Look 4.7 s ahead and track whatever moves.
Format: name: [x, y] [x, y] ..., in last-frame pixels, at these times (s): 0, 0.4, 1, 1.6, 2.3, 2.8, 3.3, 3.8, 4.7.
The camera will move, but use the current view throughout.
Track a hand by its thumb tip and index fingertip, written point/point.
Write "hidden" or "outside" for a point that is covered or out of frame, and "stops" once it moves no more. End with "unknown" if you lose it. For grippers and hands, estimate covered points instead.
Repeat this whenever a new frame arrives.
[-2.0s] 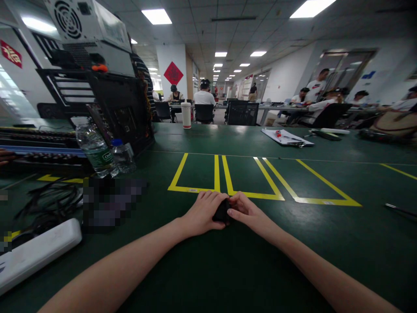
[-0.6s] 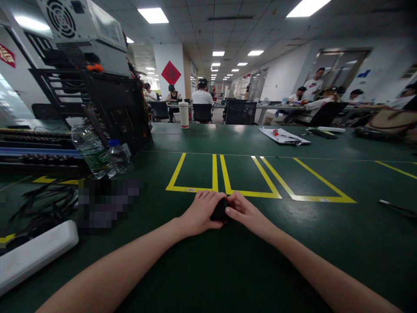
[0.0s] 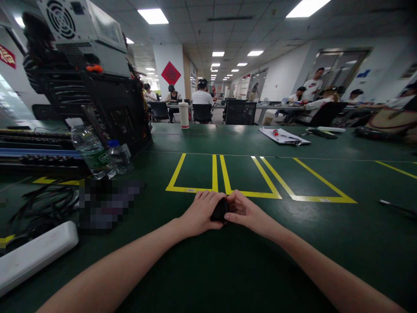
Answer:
right hand: [227, 218]/[226, 205] [226, 207]/[224, 203] [227, 206]/[227, 204] [226, 215]/[227, 204] [226, 212]/[225, 202] [227, 209]/[224, 202] [226, 208]/[224, 201] [226, 213]/[225, 202] [226, 219]/[227, 203]

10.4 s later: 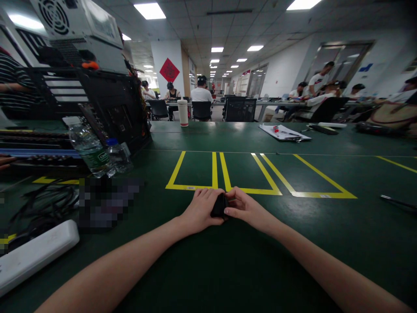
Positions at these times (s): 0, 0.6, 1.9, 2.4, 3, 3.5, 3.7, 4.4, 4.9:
right hand: [226, 212]/[225, 201] [226, 203]/[222, 195] stops

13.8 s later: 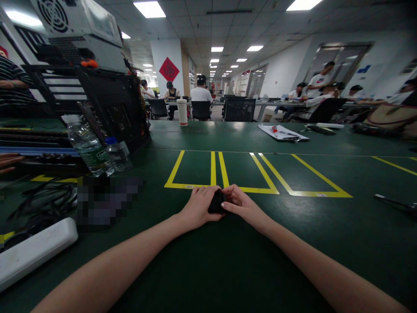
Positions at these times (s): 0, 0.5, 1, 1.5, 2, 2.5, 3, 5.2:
black computer mouse: [216, 202] [216, 202] [216, 202] [216, 202] [216, 201] [212, 196] [213, 200] [91, 272]
left hand: [224, 216]/[223, 192] [224, 216]/[224, 192] [223, 216]/[223, 192] [224, 216]/[224, 192] [223, 215]/[222, 191] [222, 208]/[215, 187] [221, 214]/[219, 190] [116, 268]/[122, 242]
right hand: [224, 205]/[222, 195] [224, 204]/[223, 196] [223, 209]/[222, 196] [223, 203]/[220, 193] [226, 201]/[223, 194] [234, 218]/[232, 191] [231, 220]/[229, 208] [253, 183]/[253, 188]

